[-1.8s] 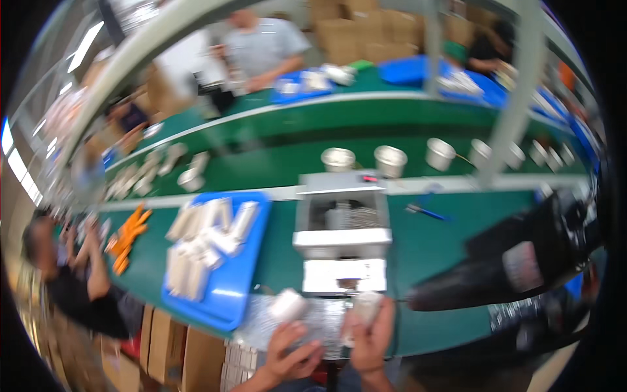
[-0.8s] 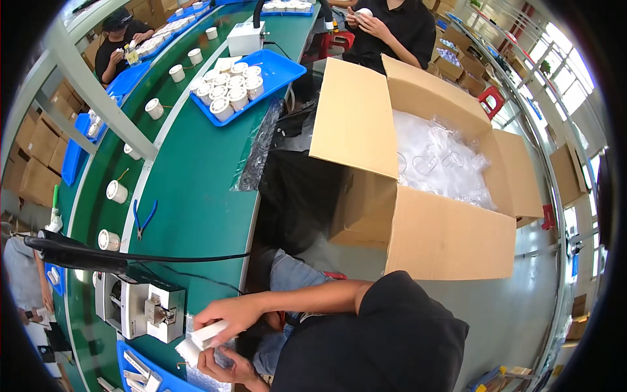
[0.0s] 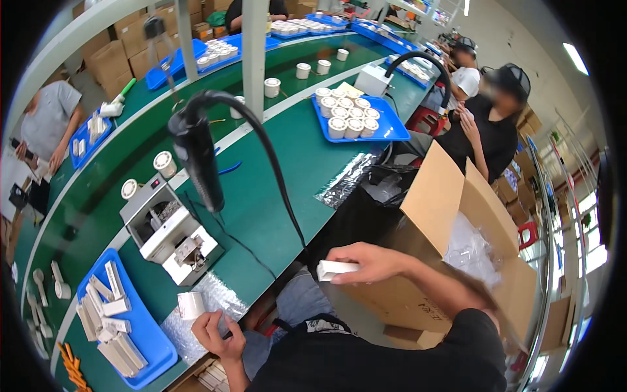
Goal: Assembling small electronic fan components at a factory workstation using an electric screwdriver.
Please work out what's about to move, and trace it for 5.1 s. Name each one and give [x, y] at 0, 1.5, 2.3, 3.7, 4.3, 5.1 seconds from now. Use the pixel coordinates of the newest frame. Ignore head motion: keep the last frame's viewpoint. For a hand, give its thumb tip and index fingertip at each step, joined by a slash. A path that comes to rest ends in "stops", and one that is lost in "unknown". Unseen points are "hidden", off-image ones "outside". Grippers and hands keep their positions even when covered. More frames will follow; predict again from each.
white Speed FAN handle shell: [338, 269] [234, 266] [221, 274] [222, 282] [227, 287] [222, 299]
white cylindrical fan head: [191, 305] [188, 306] [201, 309] [201, 313] [204, 314] [205, 317]
left hand: [225, 319]/[217, 312] [203, 309]/[191, 297] [223, 306]/[203, 291] [228, 308]/[196, 290] [231, 311]/[201, 288] [232, 311]/[201, 288]
right hand: [332, 282]/[330, 275] [231, 275]/[227, 252] [221, 282]/[214, 260] [221, 295]/[212, 274] [227, 300]/[214, 278] [221, 304]/[206, 291]

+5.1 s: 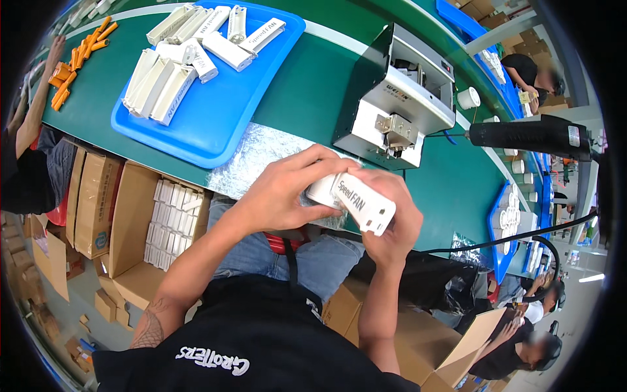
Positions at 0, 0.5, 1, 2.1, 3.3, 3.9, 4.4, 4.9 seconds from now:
white Speed FAN handle shell: [362, 202] [375, 193] [372, 192] [364, 153] [346, 177] [343, 165] [344, 143] [349, 148]
white cylindrical fan head: [324, 189] [328, 187] [326, 188] [327, 179] [320, 187] [330, 184] [330, 172] [331, 174]
black electric screwdriver: [530, 135] [530, 135] [530, 135] [530, 135] [530, 135] [530, 239] [515, 173] [498, 145]
left hand: [330, 213]/[352, 164] [330, 210]/[352, 162] [330, 212]/[352, 166] [338, 199]/[338, 150] [326, 206]/[343, 168] [331, 205]/[343, 161] [332, 191]/[339, 149] [332, 191]/[344, 145]
right hand: [347, 200]/[368, 178] [352, 196]/[376, 171] [349, 199]/[370, 175] [351, 200]/[363, 172] [453, 201]/[478, 204] [522, 271]/[520, 185] [597, 210]/[586, 146] [580, 142]/[572, 98]

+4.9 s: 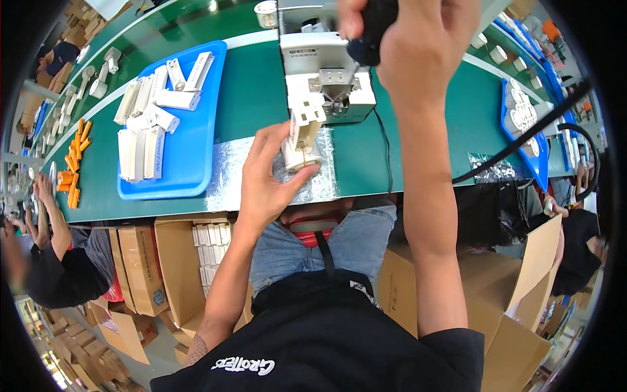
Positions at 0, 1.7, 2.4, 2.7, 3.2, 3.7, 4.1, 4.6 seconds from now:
black electric screwdriver: [374, 27] [373, 20] [412, 46] [404, 47] [450, 57] [448, 4] [388, 14] [463, 43]

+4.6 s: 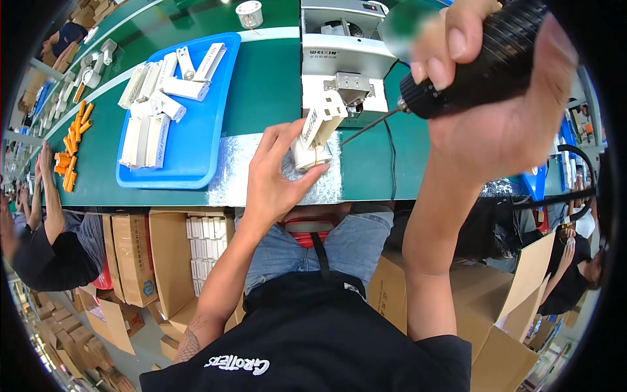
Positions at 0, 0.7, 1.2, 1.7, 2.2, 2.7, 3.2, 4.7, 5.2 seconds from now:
white Speed FAN handle shell: [322, 120] [320, 123] [318, 126] [317, 126] [322, 123] [327, 119] [333, 121] [195, 8] [183, 12]
white cylindrical fan head: [312, 154] [311, 154] [310, 155] [313, 155] [315, 155] [317, 155] [319, 155] [182, 22] [165, 31]
black electric screwdriver: [482, 65] [417, 50] [406, 51] [494, 36] [467, 26] [461, 47] [457, 39] [466, 26] [466, 26]

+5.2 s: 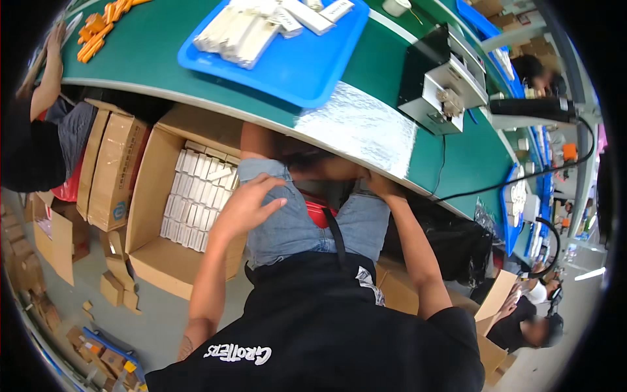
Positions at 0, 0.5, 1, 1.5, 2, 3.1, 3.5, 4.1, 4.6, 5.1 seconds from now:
white cylindrical fan head: [396, 6] [396, 6] [396, 6] [396, 6] [396, 6] [396, 6] [396, 6] [396, 6] [396, 6] outside
left hand: [284, 204]/[284, 186] [285, 174]/[284, 166] [277, 189]/[277, 179] [234, 203]/[235, 194] [267, 230]/[266, 226] [293, 239]/[282, 236] [288, 213]/[281, 216] [298, 123]/[294, 116] outside outside
right hand: [362, 170]/[366, 161] [427, 167]/[429, 160] [357, 203]/[357, 194] [404, 149]/[404, 154] [375, 192]/[387, 195] [374, 239]/[383, 237] [370, 238]/[376, 237] [446, 165]/[443, 165] [433, 152]/[428, 166] [417, 138]/[421, 156]

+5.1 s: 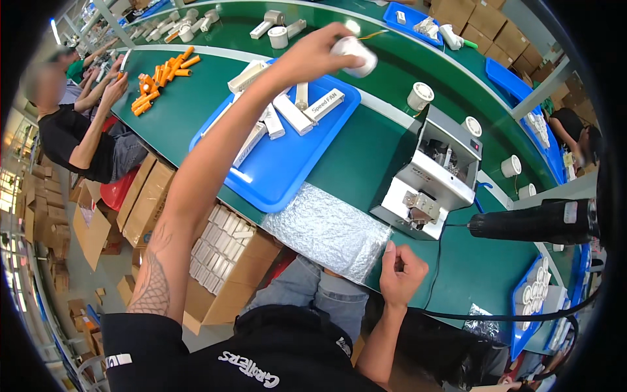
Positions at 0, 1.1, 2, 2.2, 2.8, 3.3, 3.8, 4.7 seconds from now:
black electric screwdriver: [534, 222] [534, 222] [534, 222] [534, 222] [534, 222] [534, 222] [536, 268] [499, 239]
white cylindrical fan head: [355, 57] [365, 252] [362, 247] [357, 249] [357, 251] [359, 252] [362, 249] [370, 241]
white Speed FAN handle shell: [324, 105] [424, 240] [411, 251] [397, 249] [378, 266] [387, 262] [380, 254] [386, 220]
left hand: [357, 66]/[350, 42] [359, 257]/[368, 254] [367, 262]/[380, 247] [353, 271]/[380, 235] [367, 270]/[385, 236] [368, 275]/[386, 244] [365, 270]/[381, 239] [373, 254]/[378, 219]
right hand: [389, 245]/[391, 264] [396, 251]/[421, 247] [393, 249]/[428, 226] [380, 250]/[412, 228] [357, 265]/[383, 244] [427, 291]/[478, 260] [544, 301]/[542, 225] [565, 203]/[555, 161]

